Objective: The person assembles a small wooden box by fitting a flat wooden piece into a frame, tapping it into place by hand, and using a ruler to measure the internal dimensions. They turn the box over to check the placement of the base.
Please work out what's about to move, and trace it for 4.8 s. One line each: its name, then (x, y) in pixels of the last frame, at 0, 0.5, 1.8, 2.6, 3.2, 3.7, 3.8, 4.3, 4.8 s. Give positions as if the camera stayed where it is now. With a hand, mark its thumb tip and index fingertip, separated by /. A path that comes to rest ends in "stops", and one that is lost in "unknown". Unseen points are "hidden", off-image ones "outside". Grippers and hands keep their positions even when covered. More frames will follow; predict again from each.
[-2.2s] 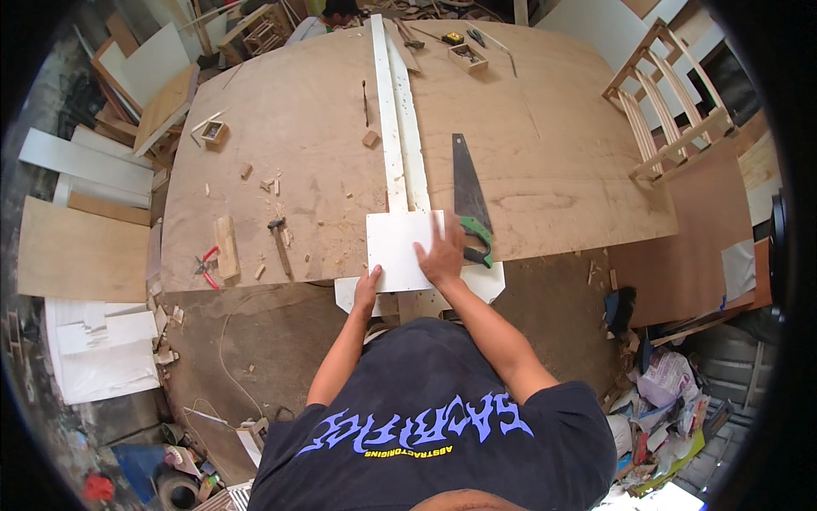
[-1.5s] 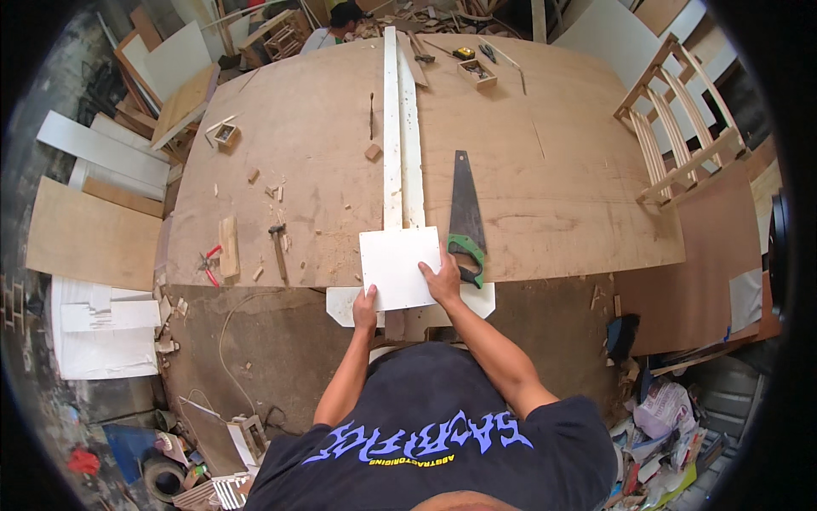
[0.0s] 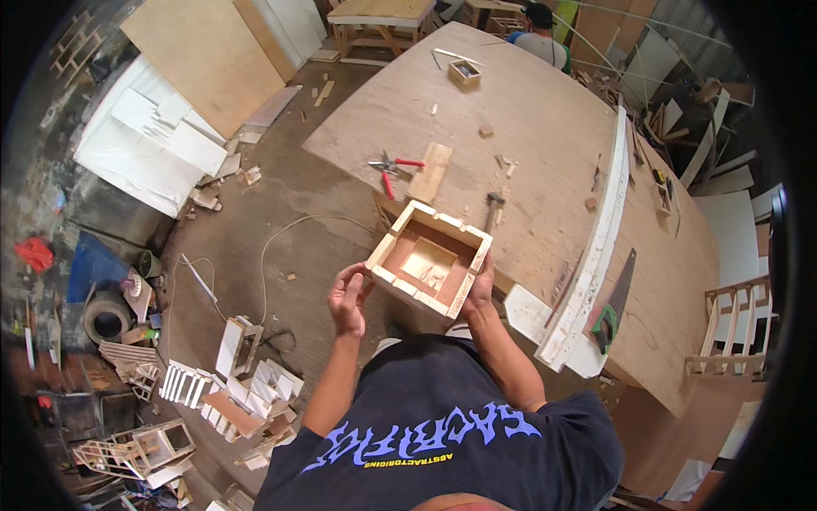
square wooden box with notched rim: (429, 258) (332, 209) (307, 123) (418, 212) (500, 224) (513, 245) (516, 250) (525, 248) (518, 235)
left hand: (359, 276)/(357, 262) (303, 234)/(303, 224) (280, 117)/(293, 115) (385, 204)/(393, 195) (468, 211)/(476, 209) (487, 240)/(488, 231) (490, 247)/(489, 239) (500, 249)/(497, 235) (493, 230)/(492, 218)
right hand: (490, 244)/(454, 233) (378, 175)/(358, 180) (351, 126)/(356, 125) (452, 228)/(471, 225) (528, 299)/(535, 305) (543, 311)/(547, 311) (542, 309)/(544, 310) (547, 308)/(552, 307) (539, 292)/(537, 299)

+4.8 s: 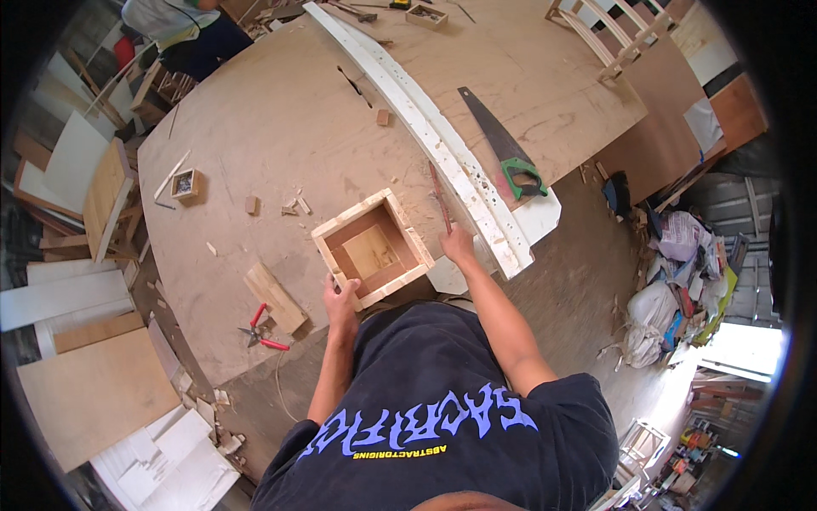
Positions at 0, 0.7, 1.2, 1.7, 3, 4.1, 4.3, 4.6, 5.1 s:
square wooden box with notched rim: (373, 249) (338, 245) (352, 240) (385, 240) (451, 271) (503, 340) (505, 342) (495, 352) (480, 371)
long reddish hacksaw blade: (440, 202) (406, 201) (395, 218) (429, 225) (488, 241) (524, 309) (527, 304) (517, 315) (513, 354)
left hand: (356, 281)/(343, 267) (321, 278)/(313, 264) (329, 270)/(317, 248) (359, 276)/(344, 251) (433, 315)/(413, 291) (518, 371)/(472, 369) (518, 372)/(473, 370) (508, 382)/(463, 386) (492, 399)/(456, 413)
right hand: (443, 233)/(447, 235) (408, 224)/(404, 221) (432, 225)/(421, 215) (473, 223)/(462, 213) (516, 232)/(508, 226) (532, 319)/(520, 303) (535, 316)/(520, 299) (540, 322)/(522, 307) (540, 339)/(522, 339)

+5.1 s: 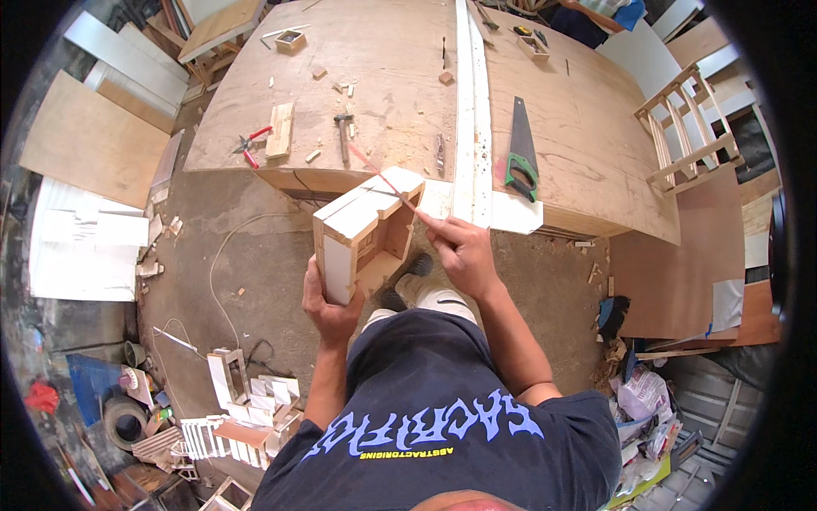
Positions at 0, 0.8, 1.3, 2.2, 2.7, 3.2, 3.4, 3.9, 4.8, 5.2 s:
square wooden box with notched rim: (368, 235) (358, 237) (350, 237) (291, 146) (291, 137) (279, 106) (268, 99) (251, 99) (237, 132) (266, 143)
long reddish hacksaw blade: (398, 194) (360, 215) (354, 213) (345, 145) (329, 126) (287, 115) (268, 110) (251, 112) (289, 140) (382, 135)
left hand: (358, 282)/(318, 255) (350, 283)/(311, 256) (346, 280)/(306, 256) (288, 184)/(265, 185) (285, 165)/(267, 170) (265, 131)/(254, 135) (253, 122)/(245, 127) (236, 119)/(234, 119) (227, 146)/(223, 154) (251, 159)/(246, 161)
right hand: (437, 238)/(419, 210) (423, 262)/(393, 230) (408, 252)/(383, 226) (386, 187)/(374, 173) (356, 161)/(347, 164) (310, 143)/(308, 133) (296, 142)/(296, 134) (271, 137)/(267, 144) (308, 161)/(312, 154) (382, 159)/(391, 153)

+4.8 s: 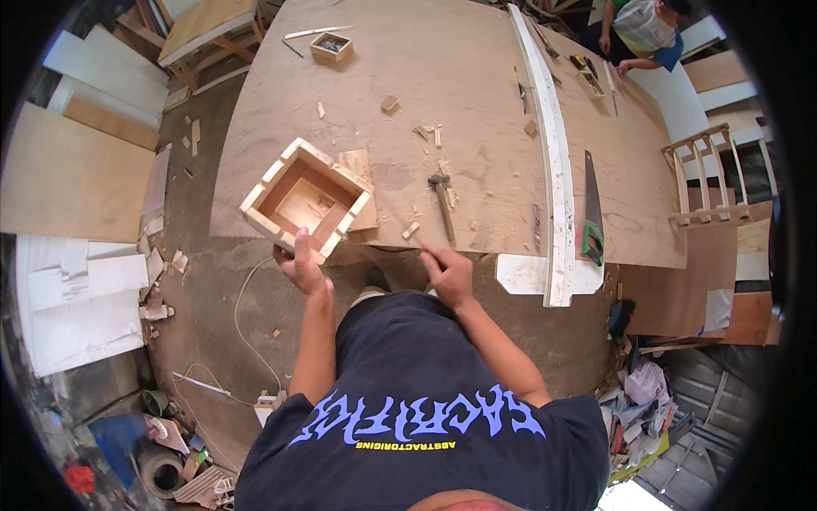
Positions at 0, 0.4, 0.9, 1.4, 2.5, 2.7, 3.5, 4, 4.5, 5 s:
square wooden box with notched rim: (306, 202) (351, 217) (405, 218) (474, 198) (493, 191) (494, 190) (505, 185) stops
long reddish hacksaw blade: (416, 239) (480, 202) (484, 153) stops
small metal carving knife: (536, 227) (536, 227) (533, 219) (530, 236) (521, 218) (520, 216) (537, 222) (524, 213) (524, 220) (522, 209)
left hand: (303, 231)/(286, 230) (341, 245)/(323, 239) (397, 248)/(377, 236) (465, 218)/(446, 209) (499, 235)/(498, 222) (498, 235)/(498, 222) (513, 230)/(512, 212) (502, 234)/(506, 217) stops
right hand: (428, 255)/(427, 242) (472, 223)/(478, 213) (522, 229)/(534, 215) (526, 235)/(530, 221) (515, 235)/(514, 219) (514, 234)/(513, 216) (532, 238)/(534, 224) (519, 226)/(517, 213) (518, 240)/(515, 228) (518, 226)/(517, 214)

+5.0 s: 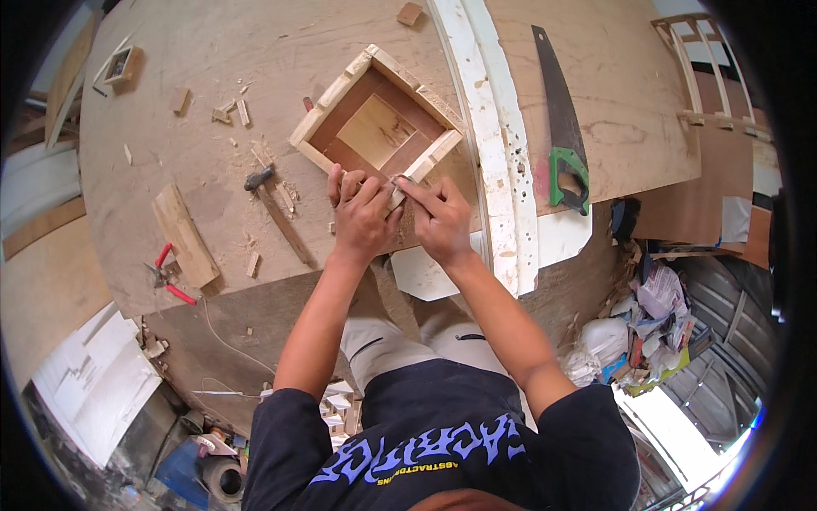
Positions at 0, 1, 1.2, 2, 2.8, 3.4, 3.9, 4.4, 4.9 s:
square wooden box with notched rim: (377, 128) (376, 126) (376, 126) (386, 167) (390, 172) (391, 177) (396, 171) stops
small metal carving knife: (400, 183) (419, 186) (442, 217) (388, 98) (393, 104) (400, 111) (414, 105) (417, 108) (408, 110)
left hand: (399, 206)/(394, 182) (401, 206)/(396, 179) (403, 199)/(398, 177) (371, 118)/(367, 103) (367, 126)/(370, 109) stops
right hand: (414, 197)/(404, 182) (434, 207)/(414, 188) (455, 225)/(444, 208) (394, 109)/(386, 95) (403, 121)/(392, 102) (408, 131)/(399, 107) (425, 116)/(417, 102) stops

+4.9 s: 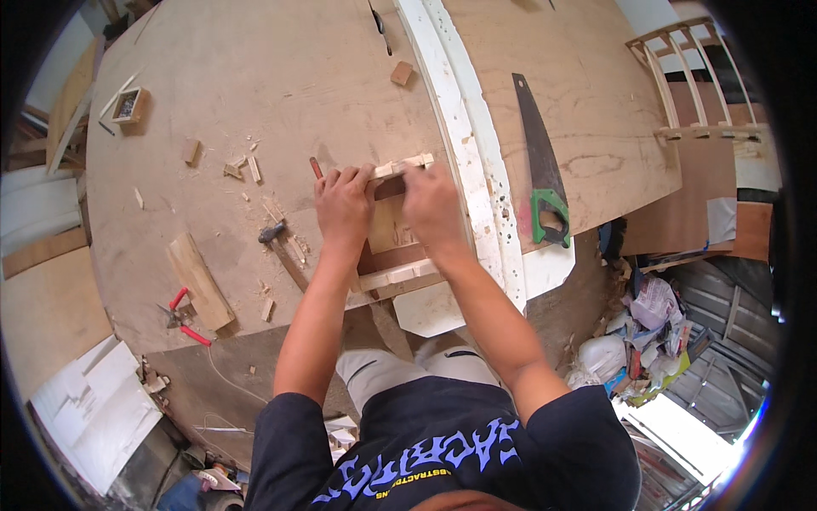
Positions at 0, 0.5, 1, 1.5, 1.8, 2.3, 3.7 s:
square wooden box with notched rim: (397, 224) (400, 225) (399, 222) (335, 252) (260, 337) (176, 405) (240, 450)
small metal carving knife: (407, 169) (409, 178) (375, 187) (456, 223) (430, 214) (430, 214) hidden
left hand: (375, 181)/(372, 169) (363, 185)/(346, 159) (361, 220)/(340, 201) (301, 272)/(269, 251) (246, 350)/(204, 343) (178, 415)/(171, 393) (258, 461)/(261, 457)
right hand: (419, 176)/(413, 165) (416, 187)/(412, 170) (380, 199)/(372, 184) (448, 235)/(453, 209) (379, 256)/(387, 215) (193, 381)/(177, 336) (207, 427)/(203, 408)

